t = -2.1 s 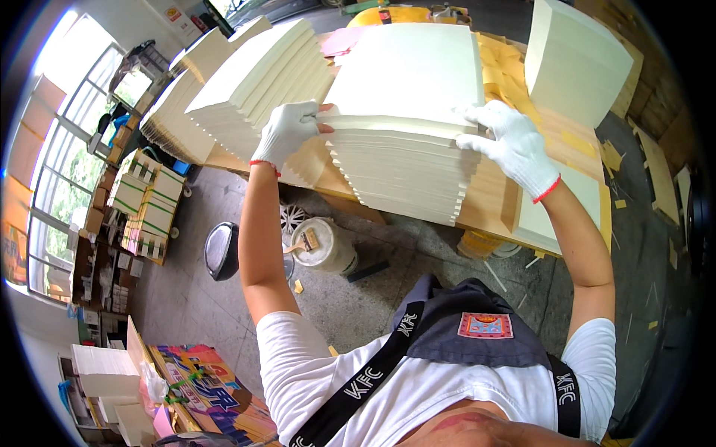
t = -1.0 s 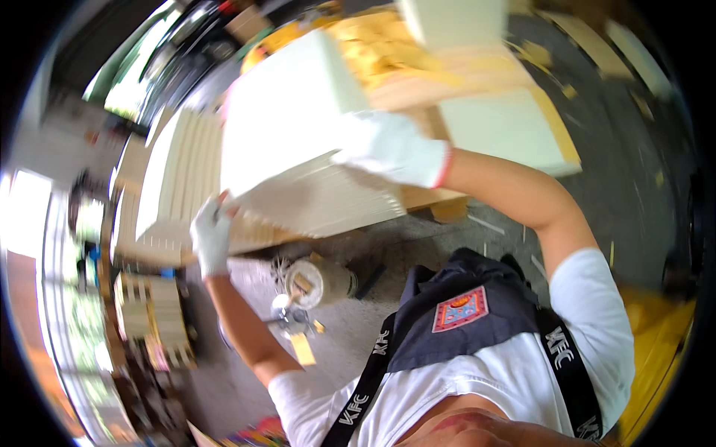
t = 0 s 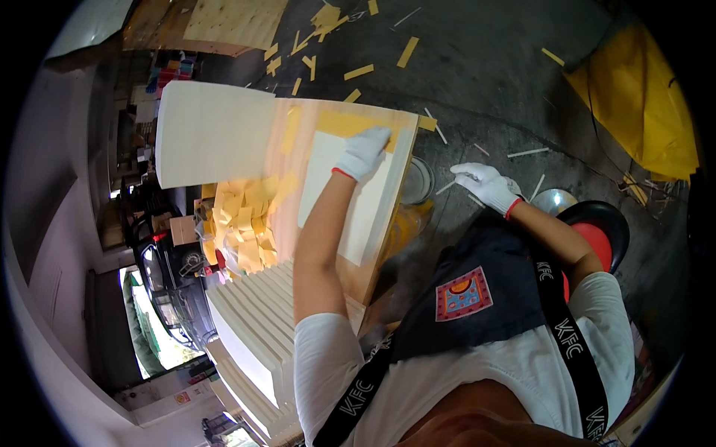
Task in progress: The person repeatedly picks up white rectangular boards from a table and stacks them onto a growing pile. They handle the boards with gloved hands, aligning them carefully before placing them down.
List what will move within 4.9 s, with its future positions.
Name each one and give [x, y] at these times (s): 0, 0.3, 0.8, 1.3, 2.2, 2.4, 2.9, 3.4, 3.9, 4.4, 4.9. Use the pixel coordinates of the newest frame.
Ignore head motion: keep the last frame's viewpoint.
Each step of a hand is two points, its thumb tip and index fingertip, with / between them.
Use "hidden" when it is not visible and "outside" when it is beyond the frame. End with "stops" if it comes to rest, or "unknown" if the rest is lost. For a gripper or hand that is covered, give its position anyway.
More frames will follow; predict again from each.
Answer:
bundle of white sheets: [358, 201] [358, 201] [344, 179] [341, 173] [336, 174] [336, 173] [334, 174] [336, 177] [276, 226] [259, 278] [217, 299]
yellow paper strip: [354, 124] [356, 123] [288, 171] [288, 171] [288, 171] [288, 171] [288, 171] [288, 171] hidden hidden hidden
left hand: [384, 149]/[384, 136] [380, 148]/[384, 141] [385, 165]/[364, 149] [364, 169]/[347, 164] [361, 169]/[347, 167] [362, 168]/[347, 165] [362, 167]/[348, 164] [383, 172]/[358, 154] [297, 234]/[287, 234] [271, 294]/[265, 292] [231, 309]/[227, 309]

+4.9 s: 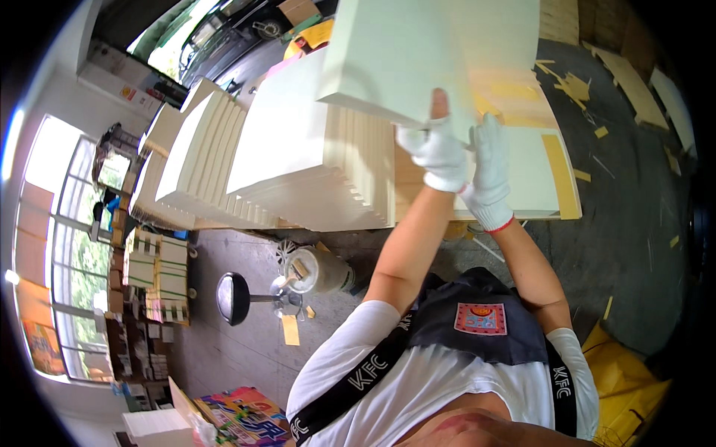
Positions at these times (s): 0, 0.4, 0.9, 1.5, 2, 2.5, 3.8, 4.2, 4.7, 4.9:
bundle of white sheets: [397, 61] [448, 45] [292, 106] [279, 119] [280, 121] [299, 101] stops
bundle of white sheets: [524, 173] [524, 173] [524, 173] [524, 173] [524, 173] [524, 173] [513, 164] [513, 160] [507, 150] [506, 150]
left hand: [437, 90]/[424, 82] [341, 92]/[267, 47] [228, 166]/[226, 157] [240, 188]/[240, 170] [244, 191]/[240, 171] [273, 192]/[259, 172] [533, 208]/[544, 188] [534, 199]/[541, 183] [531, 180]/[532, 168] [531, 181]/[530, 169]
right hand: [451, 163]/[483, 124] [505, 75]/[512, 39] [318, 91]/[345, 78] [333, 162]/[328, 140] [334, 164]/[319, 145] [350, 184]/[336, 154] [548, 264]/[547, 254] [544, 267]/[543, 259] stops

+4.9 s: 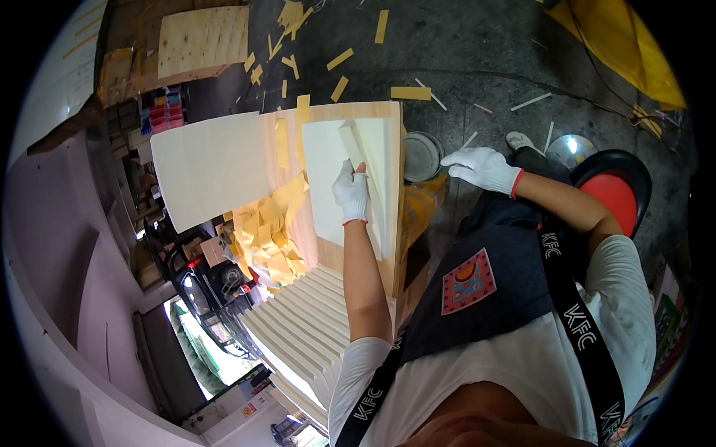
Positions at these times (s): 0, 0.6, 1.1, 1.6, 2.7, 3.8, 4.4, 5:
bundle of white sheets: [335, 181] [335, 180] [325, 193] [302, 288] [216, 302] [289, 374] stops
left hand: [362, 164]/[352, 158] [364, 166]/[354, 159] [346, 191]/[329, 188] [317, 299]/[313, 299] [273, 378]/[241, 408] [328, 401]/[321, 396] [329, 397]/[330, 402] [331, 397]/[321, 397]
right hand: [453, 171]/[446, 163] [401, 158]/[391, 152] [357, 185]/[336, 169] [392, 263]/[360, 236] [244, 337]/[218, 308] [315, 381]/[296, 371] [311, 379]/[303, 376] [314, 372]/[306, 373]

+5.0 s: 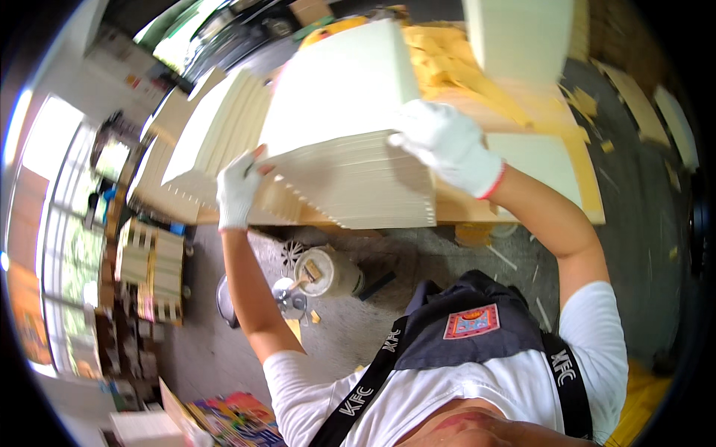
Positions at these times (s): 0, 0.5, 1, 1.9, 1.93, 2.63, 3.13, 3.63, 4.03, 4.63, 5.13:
bundle of white sheets: [336, 89] [338, 74] stops
bundle of white sheets: [535, 168] [535, 168] [535, 168] [543, 165] [542, 163] [540, 161] [541, 160] [535, 158] [488, 114] [470, 50] [568, 43]
yellow paper strip: [584, 173] [584, 173] [582, 174] [547, 116] [547, 116] [547, 116] [547, 116] hidden hidden hidden hidden
left hand: [266, 167]/[258, 150] [490, 233]/[493, 217] [568, 201]/[571, 202] [554, 194]/[550, 179] [554, 193]/[549, 178] [554, 190]/[547, 177] [553, 193]/[547, 184] [551, 191]/[549, 171] [495, 144]/[483, 135] [483, 100]/[470, 87] [604, 130]/[603, 81]
right hand: [400, 141]/[389, 125] [520, 237]/[520, 220] [568, 272]/[569, 263] [563, 263]/[561, 255] [564, 263]/[561, 254] [558, 261]/[555, 253] [575, 226]/[571, 216] [567, 194]/[566, 175] [487, 188]/[487, 174] [491, 187]/[500, 165] [575, 143]/[591, 115]

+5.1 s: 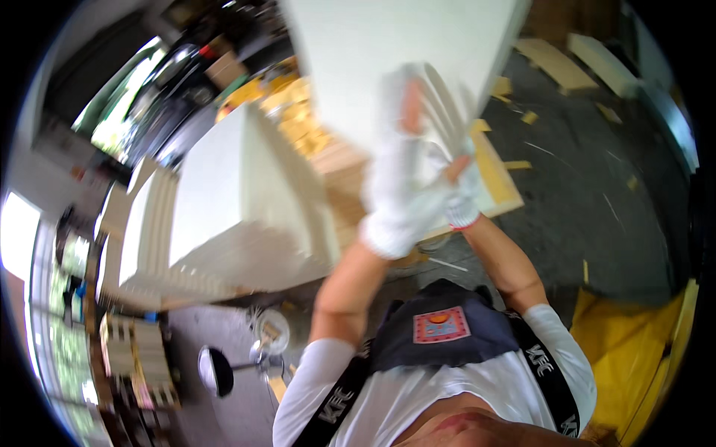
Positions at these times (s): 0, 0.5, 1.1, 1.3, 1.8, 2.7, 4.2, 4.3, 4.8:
bundle of white sheets: [397, 56] [208, 147] [214, 175] [208, 180] [211, 181] [221, 175] stops
bundle of white sheets: [475, 199] [475, 199] [475, 199] [475, 199] [475, 199] [475, 199] [395, 62] [372, 72] [247, 100]
left hand: [428, 143]/[393, 99] [136, 211]/[122, 198] [184, 257]/[177, 242] [184, 257]/[178, 238] [183, 257]/[180, 242] [217, 282]/[201, 272] [372, 26]/[358, 24] [331, 22]/[322, 26] [122, 115]/[131, 92]
right hand: [426, 159]/[440, 120] [228, 96]/[234, 63] [237, 183]/[250, 152] [245, 228]/[236, 192] [254, 220]/[234, 201] [330, 235]/[328, 205] [412, 158]/[407, 152] [397, 174]/[378, 205] [312, 103]/[307, 118]

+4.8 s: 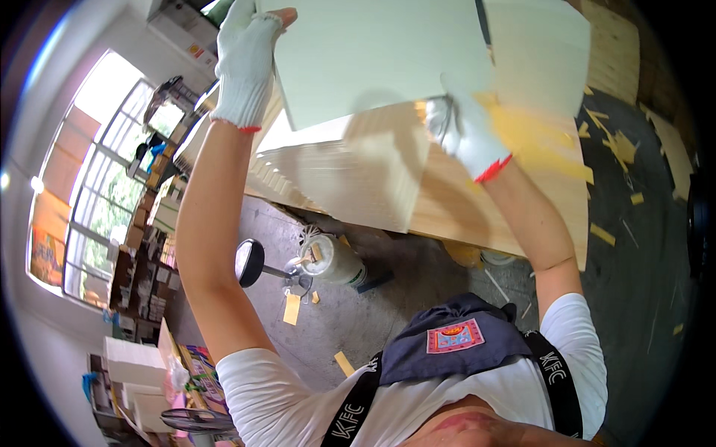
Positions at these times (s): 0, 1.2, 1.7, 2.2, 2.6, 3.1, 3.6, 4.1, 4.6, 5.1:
bundle of white sheets: [380, 50] [346, 92] [353, 90] [356, 88] [351, 95] [399, 100] [399, 100] hidden hidden hidden
left hand: [263, 24]/[274, 8] [264, 148]/[269, 144] [268, 149]/[257, 155] [273, 151]/[261, 152] [287, 181]/[274, 167] [374, 394]/[371, 398] [323, 316]/[320, 310] [287, 319]/[287, 314] [284, 353]/[286, 355] [232, 295]/[233, 294]
right hand: [439, 76]/[429, 87] [334, 143]/[339, 119] [349, 143]/[334, 125] [350, 142]/[329, 127] [357, 145]/[341, 131] [421, 293]/[421, 287] [342, 295]/[341, 288] [294, 310]/[295, 305] [283, 290]/[295, 287] [244, 289]/[245, 285]

